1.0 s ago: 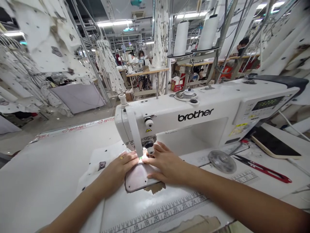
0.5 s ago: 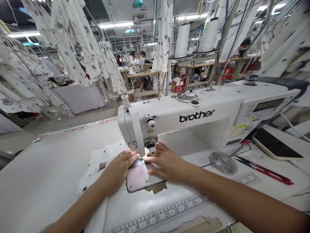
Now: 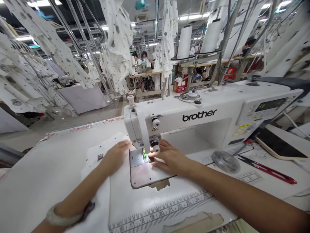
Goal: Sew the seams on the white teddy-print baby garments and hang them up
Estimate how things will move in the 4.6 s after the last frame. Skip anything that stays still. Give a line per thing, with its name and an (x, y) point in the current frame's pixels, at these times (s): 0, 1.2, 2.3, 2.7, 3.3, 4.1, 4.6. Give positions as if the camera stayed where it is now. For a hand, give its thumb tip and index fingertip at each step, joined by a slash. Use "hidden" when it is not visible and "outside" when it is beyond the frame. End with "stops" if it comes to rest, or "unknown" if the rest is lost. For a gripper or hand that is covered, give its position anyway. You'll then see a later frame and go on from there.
small white teddy-print yoke piece: (99, 165) (99, 186) (101, 176) (100, 175) (97, 174) (99, 176) (96, 170)
left hand: (122, 151)/(132, 146) (140, 183)/(151, 178) (135, 169)/(149, 160) (140, 172)/(149, 163) (138, 163)/(138, 171) (139, 176)/(150, 169) (133, 163)/(146, 158)
right hand: (152, 164)/(149, 159) (160, 205)/(163, 198) (151, 175)/(148, 165) (153, 166)/(147, 161) (147, 169)/(149, 167) (156, 177)/(153, 176) (152, 173)/(148, 165)

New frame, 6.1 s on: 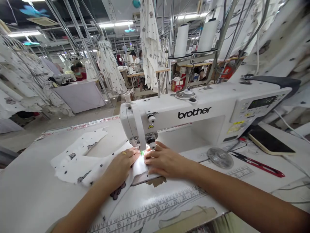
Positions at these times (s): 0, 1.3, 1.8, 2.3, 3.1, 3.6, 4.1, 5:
small white teddy-print yoke piece: (92, 167) (121, 183) (117, 182) (122, 186) (133, 184) (133, 186) (134, 181) (136, 174)
large white teddy-print garment panel: hidden hidden hidden hidden hidden hidden outside (28, 219)
left hand: (129, 160)/(143, 154) (121, 214)/(126, 200) (146, 204)/(149, 171) (149, 189)/(148, 163) unknown
right hand: (149, 172)/(146, 166) (147, 205)/(135, 187) (147, 179)/(144, 171) (148, 173)/(145, 166) (149, 173)/(142, 166) (148, 183)/(143, 179) (150, 217)/(112, 204) outside/(89, 232)

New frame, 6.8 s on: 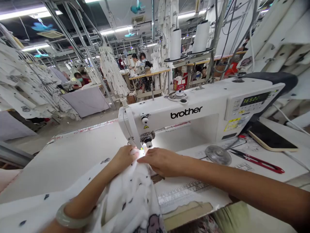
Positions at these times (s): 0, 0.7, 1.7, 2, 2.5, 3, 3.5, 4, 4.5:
small white teddy-print yoke piece: (153, 217) (151, 186) (151, 188) (150, 187) (151, 186) (151, 185) (151, 210) (149, 215) (151, 213)
large white teddy-print garment panel: (114, 197) (114, 190) (118, 192) (120, 192) (118, 192) (119, 185) (100, 181) stops
left hand: (137, 153)/(137, 156) (139, 158)/(138, 162) (141, 158)/(137, 162) (137, 159)/(134, 161) (138, 154)/(136, 158) (140, 149)/(136, 156) (143, 196)/(148, 177) (140, 178)/(150, 176) (140, 178)/(150, 177)
right hand: (151, 167)/(140, 166) (148, 174)/(148, 175) (148, 174)/(149, 169) (148, 174)/(149, 169) (147, 167)/(147, 163) (147, 165)/(148, 161) (156, 200)/(157, 191) (153, 197)/(157, 196) (153, 193)/(158, 194)

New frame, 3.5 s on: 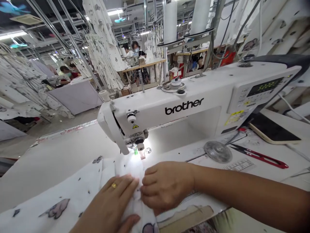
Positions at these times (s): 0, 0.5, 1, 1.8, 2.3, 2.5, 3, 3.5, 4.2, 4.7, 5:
small white teddy-print yoke piece: (145, 217) (144, 223) (145, 219) (144, 208) (138, 199) (138, 199) (138, 201) (140, 200) (138, 192) (140, 211) (137, 217)
large white teddy-print garment panel: (82, 194) (82, 195) (81, 194) (78, 186) (78, 185) (77, 185) (78, 187) (80, 185) (78, 184) (58, 207) (56, 218)
left hand: (135, 205)/(140, 182) (132, 184)/(144, 180) (132, 184)/(144, 181) (135, 187)/(136, 166) (126, 158)/(128, 158) (130, 159)/(127, 158) (130, 167)/(138, 164) (134, 170)/(142, 167) (126, 165)/(139, 156) (124, 205)/(125, 181) (122, 180)/(126, 166)
right hand: (151, 208)/(151, 196) (147, 205)/(151, 202) (147, 201)/(153, 200) (146, 196)/(150, 194) (142, 174)/(138, 172) (141, 166)/(136, 162) (145, 171)/(144, 170) (148, 176)/(148, 175) (143, 169)/(139, 156) outside/(147, 219) outside

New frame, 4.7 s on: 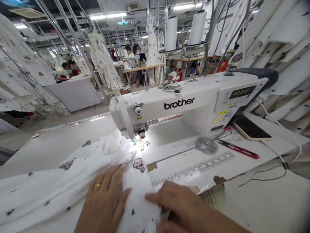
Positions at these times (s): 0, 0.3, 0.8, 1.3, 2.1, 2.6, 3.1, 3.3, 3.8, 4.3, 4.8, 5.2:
small white teddy-print yoke piece: (139, 188) (136, 195) (131, 193) (139, 188) (143, 190) (141, 183) hidden hidden hidden hidden hidden hidden
large white teddy-print garment panel: (70, 181) (66, 193) (60, 184) (65, 208) (74, 204) (70, 205) (76, 185) (82, 176) (92, 166) (87, 169) (89, 169) (93, 169)
left hand: (125, 185)/(127, 165) (123, 167)/(127, 155) (72, 197)/(94, 173) (131, 229)/(137, 223) outside/(147, 221) outside/(147, 223) unknown
right hand: (155, 224)/(146, 193) outside/(140, 222) outside outside outside outside/(150, 232) (154, 221)/(156, 221) (153, 222)/(155, 217) (154, 217)/(160, 204) (147, 206)/(150, 204) (143, 192)/(148, 194) (144, 191)/(149, 195)

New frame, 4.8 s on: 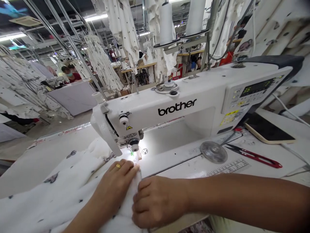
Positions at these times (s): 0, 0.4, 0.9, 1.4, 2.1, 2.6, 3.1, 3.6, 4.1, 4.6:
large white teddy-print garment panel: (75, 191) (78, 191) (73, 192) (73, 188) (71, 186) (73, 182) (74, 186) (74, 186) (71, 183) (73, 180)
left hand: (128, 171)/(138, 168) (132, 170)/(137, 167) (130, 170)/(137, 160) (128, 169)/(136, 159) (129, 170)/(133, 166) (120, 162)/(117, 174) (132, 171)/(133, 170) (129, 176)/(139, 171) (127, 168)/(137, 162) (126, 166)/(135, 158)
right hand: (140, 216)/(145, 217) (141, 214)/(146, 218) (138, 201)/(145, 204) (136, 179)/(137, 185) (135, 166)/(132, 170) (138, 168)/(142, 170) (141, 177)/(143, 177) (140, 172)/(141, 170) (137, 168)/(138, 164) (137, 168)/(136, 160)

